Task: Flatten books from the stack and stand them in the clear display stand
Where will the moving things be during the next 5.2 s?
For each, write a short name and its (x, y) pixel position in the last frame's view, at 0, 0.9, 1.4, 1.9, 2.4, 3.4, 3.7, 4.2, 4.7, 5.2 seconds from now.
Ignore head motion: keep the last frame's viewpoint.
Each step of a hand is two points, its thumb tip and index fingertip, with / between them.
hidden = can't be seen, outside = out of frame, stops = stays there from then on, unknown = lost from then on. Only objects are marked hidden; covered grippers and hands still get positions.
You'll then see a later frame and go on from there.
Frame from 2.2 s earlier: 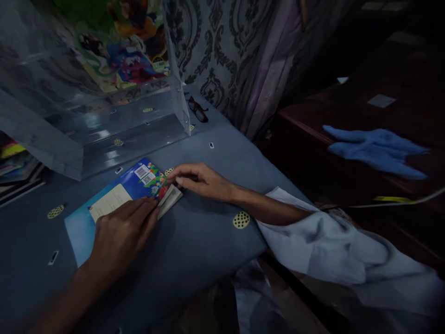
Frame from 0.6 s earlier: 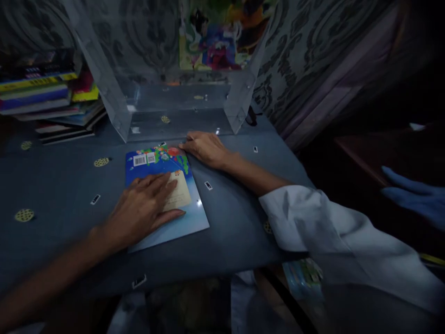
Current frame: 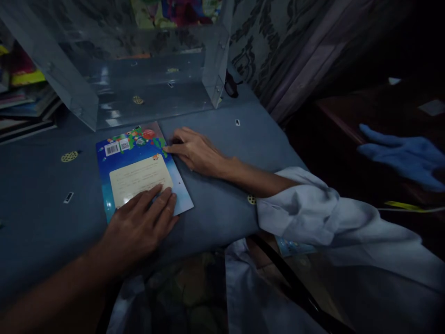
left hand: (173, 212)/(180, 198) (164, 214)/(189, 197) (168, 216)/(177, 205) (160, 160)/(168, 149) (154, 143)/(161, 132) (109, 164)/(112, 150) (110, 162)/(112, 149) (118, 167)/(118, 144) (148, 198)/(156, 161) (168, 230)/(186, 194)
right hand: (172, 148)/(163, 152) (195, 180)/(178, 191) (196, 200)/(181, 204) (200, 212)/(177, 205) (199, 209)/(177, 207) (109, 167)/(108, 146) (137, 156)/(135, 136) (148, 148)/(141, 134) stops

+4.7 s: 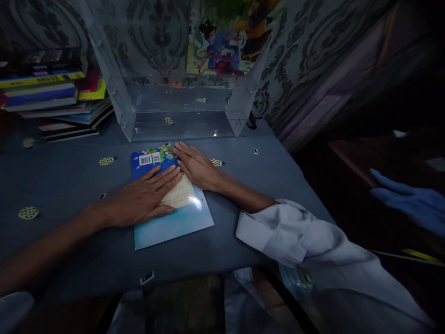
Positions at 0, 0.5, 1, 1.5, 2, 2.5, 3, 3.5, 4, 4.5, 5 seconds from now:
left hand: (173, 208)/(184, 176) (191, 243)/(211, 211) (180, 211)/(194, 192) (151, 162)/(153, 151) (178, 153)/(189, 146) (178, 153)/(190, 146) (182, 167)/(196, 159) (185, 186)/(203, 177) (190, 204)/(209, 196) (189, 204)/(209, 198) (155, 164)/(166, 152)
right hand: (177, 161)/(169, 150) (176, 160)/(169, 150) (177, 161)/(170, 149) (181, 169)/(175, 156) (181, 169)/(177, 156) (183, 175)/(178, 161) (190, 191)/(183, 174) (198, 210)/(189, 190) (209, 229)/(194, 209) (212, 240)/(199, 218) (204, 224)/(192, 207)

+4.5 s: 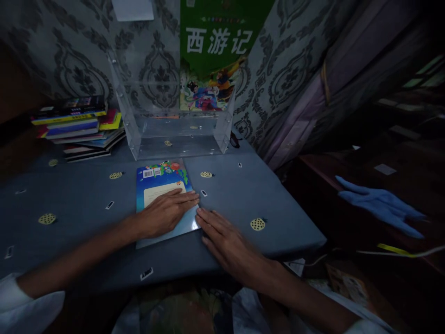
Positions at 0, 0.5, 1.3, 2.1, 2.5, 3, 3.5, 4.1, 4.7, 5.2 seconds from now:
left hand: (184, 207)/(201, 202) (157, 176)/(166, 167) (139, 177)/(149, 169) (142, 174)/(151, 168) (173, 169)/(181, 163) (181, 183)/(192, 175) (186, 230)/(204, 224) (147, 251)/(174, 233) (129, 235)/(154, 220) (131, 189)/(145, 181)
right hand: (204, 237)/(193, 219) (197, 223)/(187, 210) (143, 209)/(134, 203) (175, 240)/(156, 230) (180, 236)/(161, 227) (177, 236)/(165, 225) (181, 235)/(182, 189) (165, 243)/(155, 217) (159, 180)/(157, 172) (184, 187)/(182, 175)

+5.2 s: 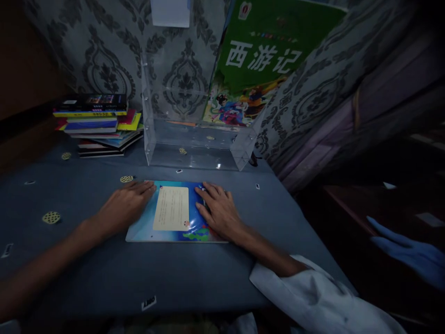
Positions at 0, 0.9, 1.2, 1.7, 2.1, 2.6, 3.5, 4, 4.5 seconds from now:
blue paperback picture book: (178, 210) (177, 211) (176, 210) (175, 210) (176, 211) (177, 214) (180, 198) (180, 184) (179, 187)
left hand: (141, 197)/(155, 189) (189, 197)/(194, 187) (160, 197)/(162, 181) (157, 197)/(160, 182) (152, 223)/(159, 196) (205, 302)/(217, 239) (166, 227)/(172, 194) (166, 212)/(172, 180) (195, 190)/(198, 171)
right hand: (197, 203)/(195, 189) (197, 203)/(200, 184) (200, 205)/(203, 186) (216, 249)/(211, 220) (217, 258)/(211, 228) (219, 259)/(213, 228) (198, 208)/(198, 190) (194, 188)/(195, 171) (195, 186)/(196, 170)

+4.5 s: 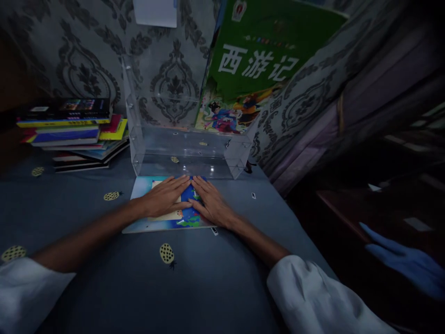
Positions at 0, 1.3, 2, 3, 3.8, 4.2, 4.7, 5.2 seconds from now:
blue paperback picture book: (170, 201) (166, 208) (164, 221) (161, 221) (161, 230) (150, 281) outside outside
left hand: (188, 206)/(190, 182) (150, 210)/(150, 188) (156, 220)/(148, 206) (192, 212)/(194, 189) (181, 290)/(180, 237) outside/(174, 281) outside unknown
right hand: (188, 199)/(188, 181) (208, 229)/(199, 217) (192, 203)/(188, 190) (192, 208)/(189, 190) (190, 261)/(181, 238) outside/(175, 312) outside (219, 301)/(208, 257)

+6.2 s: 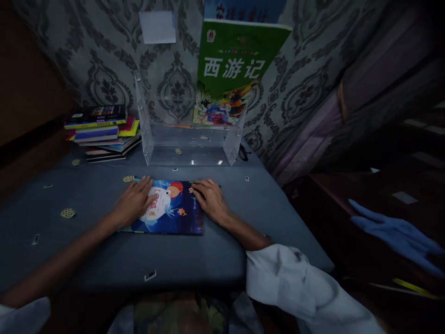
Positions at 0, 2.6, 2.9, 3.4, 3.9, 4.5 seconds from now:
blue paperback picture book: (164, 206) (187, 168) (206, 144) (248, 17) (238, 50) (235, 67)
left hand: (156, 195)/(155, 182) (167, 176)/(165, 159) (186, 148)/(182, 140) (207, 53)/(205, 26) (204, 75)/(204, 58) (205, 81)/(204, 72)
right hand: (192, 190)/(188, 187) (209, 187)/(205, 175) (223, 161)/(220, 159) (262, 68)/(262, 61) (250, 84)/(249, 80) (245, 96)/(249, 85)

